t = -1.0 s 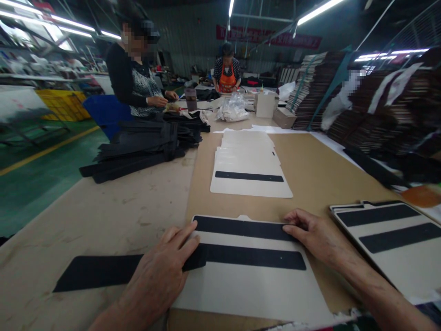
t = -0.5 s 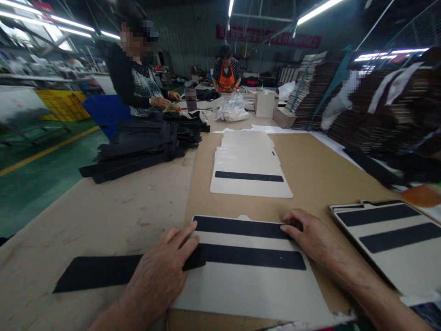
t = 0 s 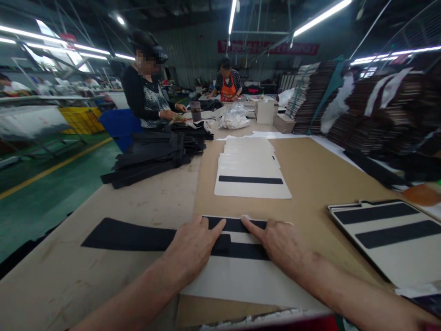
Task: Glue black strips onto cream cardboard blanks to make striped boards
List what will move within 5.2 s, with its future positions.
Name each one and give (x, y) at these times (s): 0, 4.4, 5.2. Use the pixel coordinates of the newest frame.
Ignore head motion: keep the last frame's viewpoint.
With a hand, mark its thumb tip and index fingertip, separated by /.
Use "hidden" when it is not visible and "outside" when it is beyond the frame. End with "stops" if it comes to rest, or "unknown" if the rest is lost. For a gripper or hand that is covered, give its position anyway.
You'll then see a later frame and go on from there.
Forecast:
cream cardboard blank: (252, 183) (252, 183) (253, 251)
bunch of black strips: (155, 239) (205, 199) (185, 283)
left hand: (203, 236)/(224, 221) (206, 202)/(213, 197) (175, 297)/(191, 278)
right hand: (272, 235)/(244, 218) (307, 211)/(302, 196) (308, 278)/(302, 248)

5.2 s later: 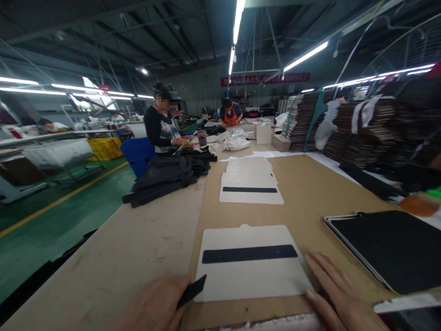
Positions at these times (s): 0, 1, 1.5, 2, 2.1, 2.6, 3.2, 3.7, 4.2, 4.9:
bunch of black strips: (187, 295) hidden hidden hidden (263, 311) (259, 319) (264, 321) (269, 324) outside outside

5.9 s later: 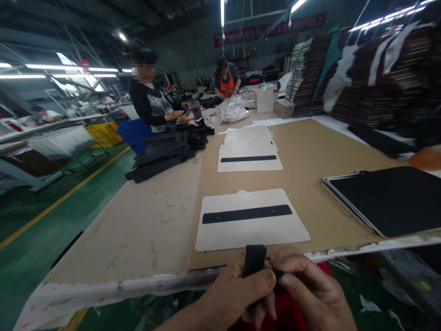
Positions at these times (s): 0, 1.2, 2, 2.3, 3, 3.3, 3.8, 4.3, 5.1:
bunch of black strips: (254, 267) (153, 244) (174, 237) (174, 237) (173, 236) (168, 236) (165, 236) (166, 235) (170, 223)
black strip: hidden (283, 201) (235, 202) (234, 203) (253, 197) (250, 200) (247, 203) (247, 203) (241, 201)
left hand: (269, 267)/(273, 306) (192, 245)/(207, 238) (207, 234)/(214, 220) (205, 234)/(214, 220) (202, 235)/(213, 220) (201, 231)/(214, 218) (201, 231)/(214, 218) (201, 233)/(213, 218) (207, 216)/(221, 199)
right hand: (282, 277)/(281, 283) (246, 180)/(248, 186) (215, 199)/(215, 201) (215, 200)/(214, 203) (231, 197)/(225, 189) (273, 192)/(272, 192) (279, 194)/(279, 190) (279, 192)/(278, 190) (265, 202)/(245, 195)

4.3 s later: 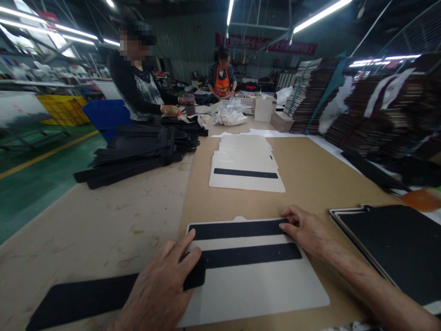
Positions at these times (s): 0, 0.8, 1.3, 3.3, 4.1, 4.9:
cream cardboard blank: (251, 267) (251, 267) (245, 260) (350, 220) stops
cream cardboard blank: (246, 177) (246, 177) (246, 177) (246, 176) (244, 213) (249, 259)
bunch of black strips: (121, 291) (131, 273) (113, 297) (211, 181) (204, 246) outside
black strip: (241, 229) (234, 223) (236, 220) (356, 210) stops
left hand: (179, 280)/(199, 254) (193, 260)/(213, 229) (180, 267)/(200, 235) (218, 184)/(212, 183) (211, 251)/(220, 234) outside
right hand: (283, 224)/(283, 221) (269, 239)/(243, 224) (308, 238)/(280, 223) (273, 188)/(270, 185) (281, 202)/(278, 197) outside/(245, 316)

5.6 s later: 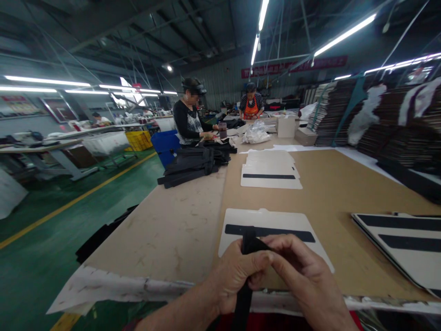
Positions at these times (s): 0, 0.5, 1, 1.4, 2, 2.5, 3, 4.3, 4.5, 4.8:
bunch of black strips: (245, 280) (242, 253) (233, 237) (155, 225) (193, 237) (194, 237) (194, 236) (188, 233) (188, 233) (192, 229)
black strip: (260, 248) (258, 261) (296, 214) (277, 209) (257, 213) (258, 214) (260, 213) (264, 220) (263, 216) (260, 213)
left hand: (276, 258)/(268, 257) (266, 249)/(266, 256) (225, 242)/(235, 241) (201, 213)/(209, 214) (223, 234)/(232, 227) (222, 236)/(233, 227) (219, 237)/(231, 228) unknown
right hand: (265, 254)/(262, 250) (268, 241)/(259, 246) (268, 202)/(271, 205) (248, 201)/(251, 203) (244, 210)/(244, 212) (245, 212)/(244, 215) (245, 211)/(244, 212) (300, 217)/(301, 216) (300, 217)/(301, 214) (301, 218)/(288, 216)

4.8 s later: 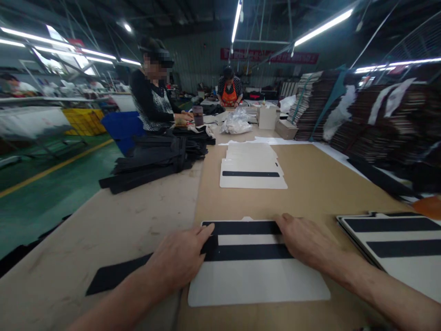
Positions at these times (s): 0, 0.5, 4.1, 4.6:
cream cardboard blank: (252, 177) (252, 177) (249, 185) (249, 218)
bunch of black strips: (146, 268) (163, 258) (217, 184) hidden
left hand: (198, 250)/(214, 228) (205, 241)/(220, 228) (222, 192)/(218, 188) unknown
right hand: (292, 231)/(275, 226) (281, 236)/(258, 224) (278, 198)/(278, 195) (286, 246)/(280, 231)

